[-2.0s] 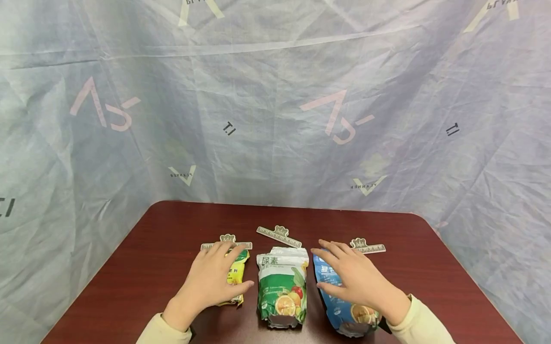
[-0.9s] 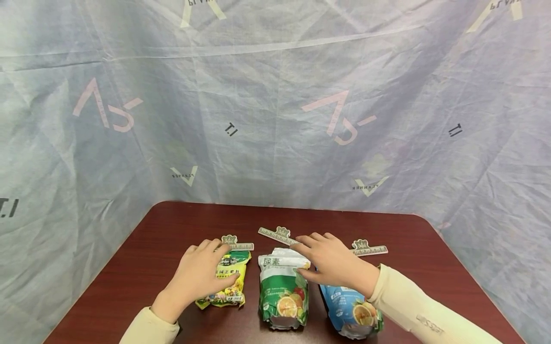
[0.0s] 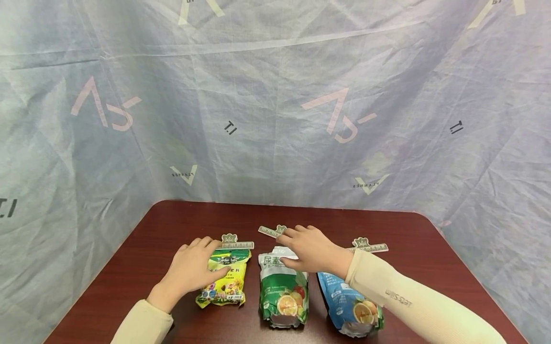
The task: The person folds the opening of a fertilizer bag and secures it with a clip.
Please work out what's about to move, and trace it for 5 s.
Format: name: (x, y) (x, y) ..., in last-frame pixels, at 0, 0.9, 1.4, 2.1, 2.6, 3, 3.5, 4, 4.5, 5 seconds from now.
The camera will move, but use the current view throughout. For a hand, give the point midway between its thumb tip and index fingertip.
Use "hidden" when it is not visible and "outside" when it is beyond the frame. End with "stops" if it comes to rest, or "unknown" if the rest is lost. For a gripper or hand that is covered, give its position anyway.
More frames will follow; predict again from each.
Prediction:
left hand: (225, 258) (213, 259) (210, 259) (206, 253) (205, 249) (206, 248) (205, 247) (206, 247) (209, 251) (208, 252)
right hand: (280, 253) (269, 248) (260, 249) (254, 249) (251, 246) (248, 246) (246, 247) (244, 248) (242, 250) (241, 253)

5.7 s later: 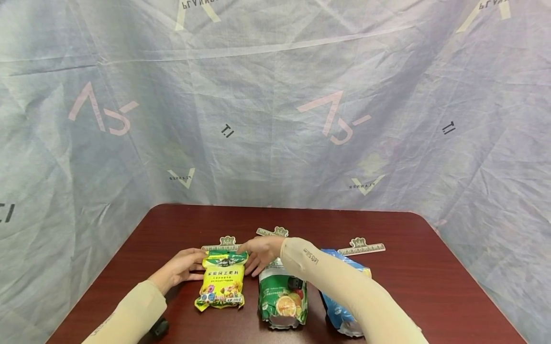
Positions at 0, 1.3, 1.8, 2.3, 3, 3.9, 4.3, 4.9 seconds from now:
yellow and green fertilizer bag: (222, 281) (222, 281) (222, 281) (222, 282) (223, 275) (226, 265) (227, 261) (229, 256)
left hand: (207, 255) (208, 252) (213, 250) (212, 250) (209, 246) (207, 240) (206, 237) (208, 234)
right hand: (240, 253) (243, 250) (242, 253) (246, 252) (246, 246) (247, 238) (248, 235) (249, 231)

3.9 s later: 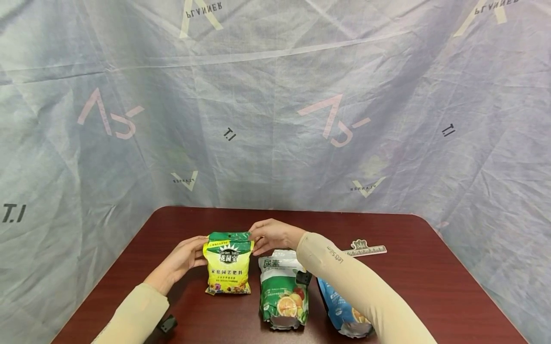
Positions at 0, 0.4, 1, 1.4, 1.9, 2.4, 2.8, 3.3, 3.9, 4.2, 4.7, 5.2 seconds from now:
yellow and green fertilizer bag: (228, 265) (229, 261) (231, 256) stops
left hand: (210, 240) (209, 238) (210, 234) (210, 234) (209, 234) (207, 230) (210, 230) (222, 239) (227, 242) (228, 243) stops

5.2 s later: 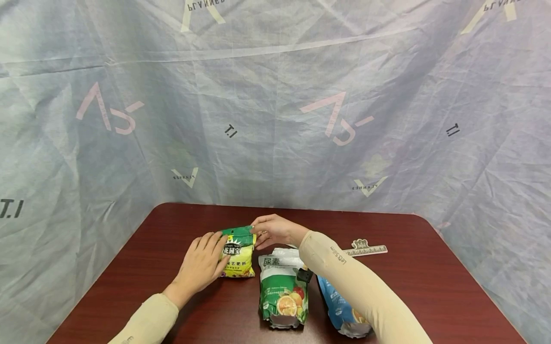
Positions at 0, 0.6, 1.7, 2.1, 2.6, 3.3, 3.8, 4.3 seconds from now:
right hand: (250, 231) (250, 233) (250, 240) (252, 241) (258, 236) (259, 239) (256, 239) (246, 247)

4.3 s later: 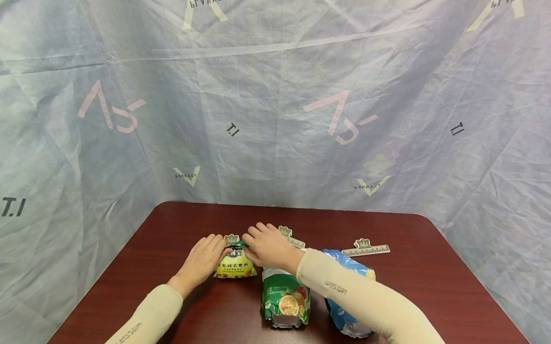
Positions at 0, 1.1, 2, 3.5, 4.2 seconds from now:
left hand: (228, 249) (226, 250) (225, 252) (220, 255) (218, 255)
right hand: (248, 246) (236, 250) (242, 252) (248, 256) (247, 256)

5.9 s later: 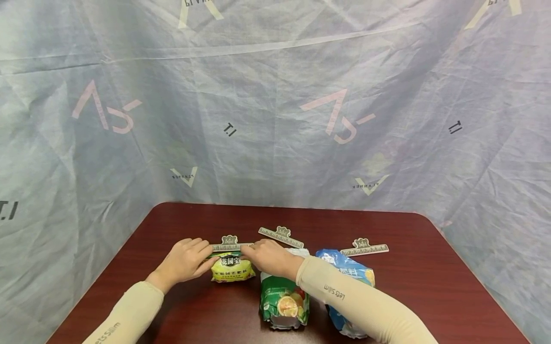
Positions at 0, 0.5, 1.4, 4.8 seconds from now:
left hand: (214, 256) (212, 246) (215, 226) unknown

